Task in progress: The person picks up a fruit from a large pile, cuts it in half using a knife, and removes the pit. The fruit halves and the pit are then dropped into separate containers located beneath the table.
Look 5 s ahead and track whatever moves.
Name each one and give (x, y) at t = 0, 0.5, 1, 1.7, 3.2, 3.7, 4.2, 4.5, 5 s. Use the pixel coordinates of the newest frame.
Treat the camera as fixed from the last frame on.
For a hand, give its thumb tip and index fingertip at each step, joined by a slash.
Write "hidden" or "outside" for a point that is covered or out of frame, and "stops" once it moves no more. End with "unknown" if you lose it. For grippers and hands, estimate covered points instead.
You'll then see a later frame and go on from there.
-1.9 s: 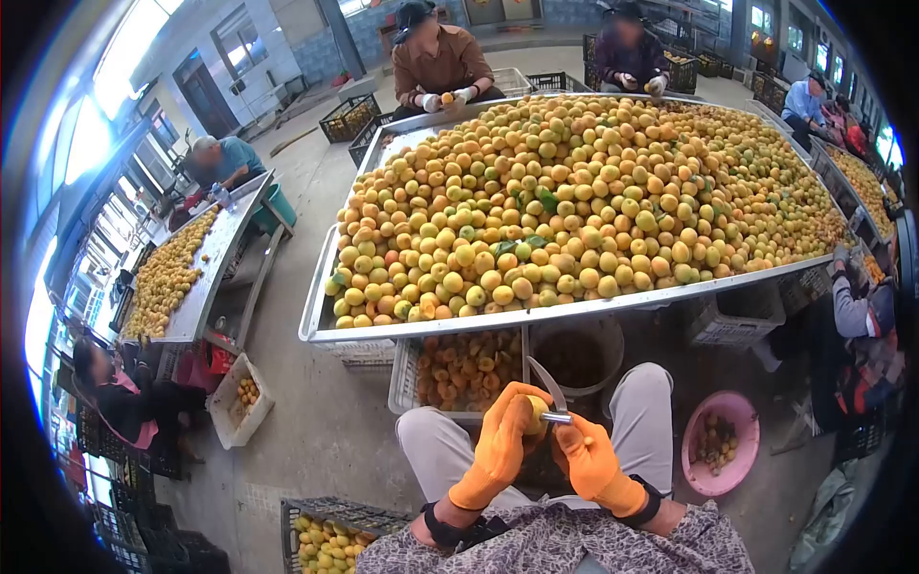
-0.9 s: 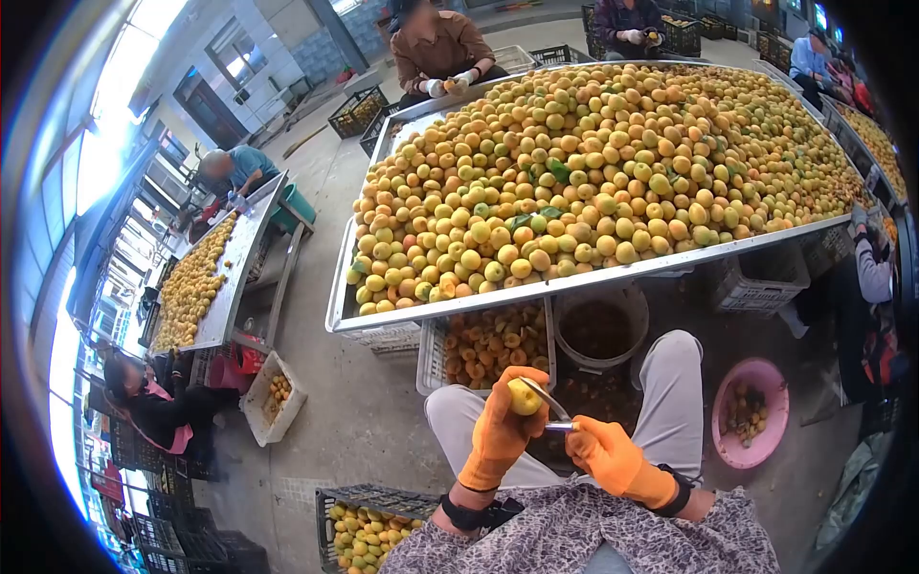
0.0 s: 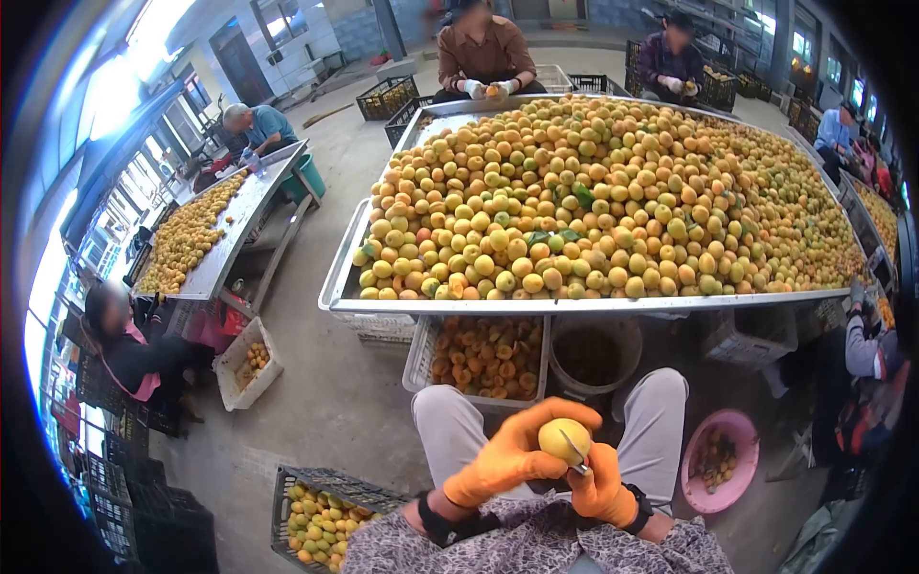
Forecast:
curved knife with red handle: (580, 464) (592, 461) (600, 454) (595, 442) (563, 397) (570, 386) (558, 382) (553, 386) (555, 397)
yellow-green apricot: (563, 441) (575, 440) (581, 435) (567, 425) (545, 419) (544, 428) (533, 423) (530, 434) (538, 432)
left hand: (568, 470)/(588, 419) (582, 469)/(603, 419) (589, 478)/(606, 413) (582, 454)/(588, 399) (541, 413)/(537, 387) (489, 413)/(509, 430) (526, 431)/(530, 407) (541, 449)/(538, 408) (533, 454)/(530, 420)
right hand: (565, 464)/(562, 457) (575, 460)/(561, 441) (579, 455)/(577, 449) (584, 448)/(590, 443) (548, 417)/(543, 413) (551, 421)/(532, 423) (555, 400)/(533, 423) (551, 405)/(527, 426) (534, 445)/(524, 415)

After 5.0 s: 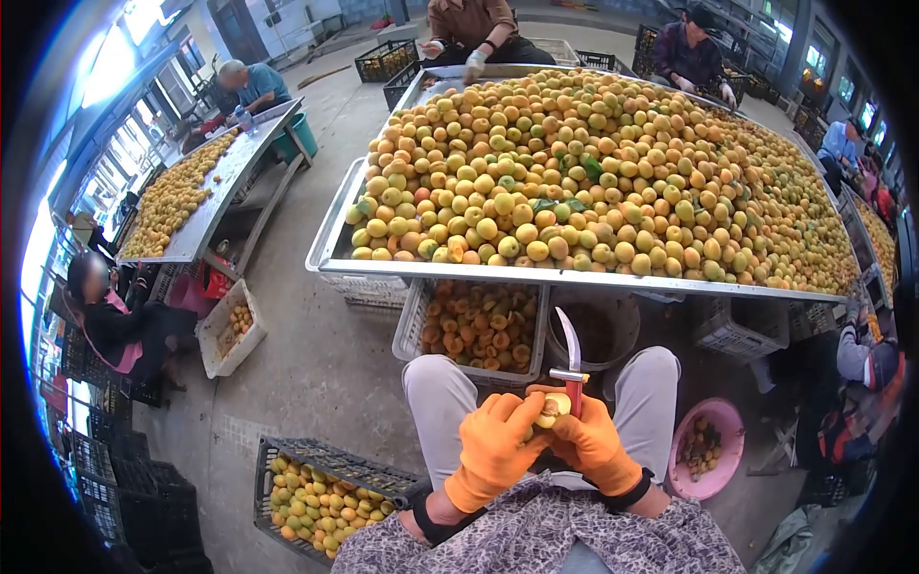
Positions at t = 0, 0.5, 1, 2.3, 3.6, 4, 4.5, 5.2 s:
curved knife with red handle: (572, 372) (608, 390) (610, 411) (582, 395) (634, 346) (643, 338) (624, 363) (575, 398)
yellow-green apricot: (551, 409) (573, 431) (572, 450) (566, 417) hidden hidden hidden hidden
yellow-orange apricot: hidden hidden hidden hidden (529, 212) (549, 214) (566, 341) (554, 399)
left hand: (542, 433)/(544, 396) (564, 461)/(549, 396) (598, 489)/(583, 408) (560, 420)/(570, 402) (538, 217)/(526, 200) (536, 207)/(542, 195) (576, 363)/(575, 317) (571, 414)/(573, 375)
right hand: (550, 424)/(536, 391) (573, 452)/(562, 403) (566, 469)/(562, 437) (565, 436)/(565, 405) (626, 368)/(619, 360) (649, 356)/(633, 365) (631, 389)/(609, 394) (594, 417)/(575, 435)

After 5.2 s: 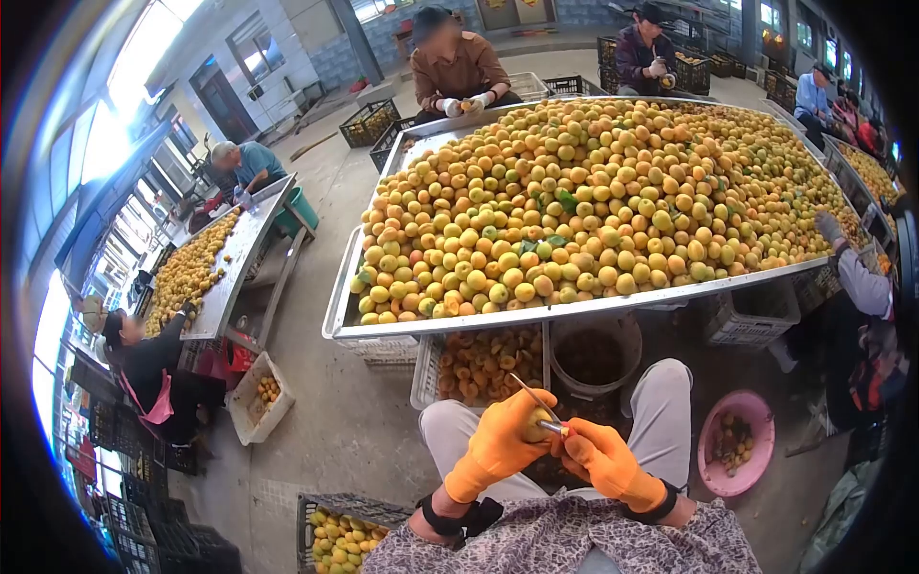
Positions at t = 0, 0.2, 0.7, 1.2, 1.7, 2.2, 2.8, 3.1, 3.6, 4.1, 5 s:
curved knife with red handle: (551, 422) (552, 428) (562, 413) (579, 413) (569, 429) (567, 435) (589, 456) (605, 460) (614, 456) (616, 450) (584, 428)
yellow-orange apricot: (537, 425) (539, 430) (542, 418) (551, 415) (536, 404) (546, 415) (564, 436) (572, 446) (589, 442) (594, 433) (556, 408)
left hand: (557, 436)/(550, 402) (551, 437)/(548, 411) (558, 427)/(550, 396) (539, 408)/(559, 395) (529, 409)/(552, 390) (530, 420)/(564, 401) (565, 469)/(590, 411) (579, 486)/(598, 416) (583, 479)/(610, 407) (591, 471)/(617, 405) (560, 427)/(560, 378)
right hand: (569, 436)/(558, 454) (565, 443)/(561, 459) (572, 422)/(566, 450) (603, 415)/(606, 457) (584, 440)/(577, 459) (578, 445)/(579, 464) (581, 465)/(565, 450) (598, 463)/(569, 444) (607, 456)/(585, 442) (608, 450)/(584, 440) (595, 443)/(594, 454)

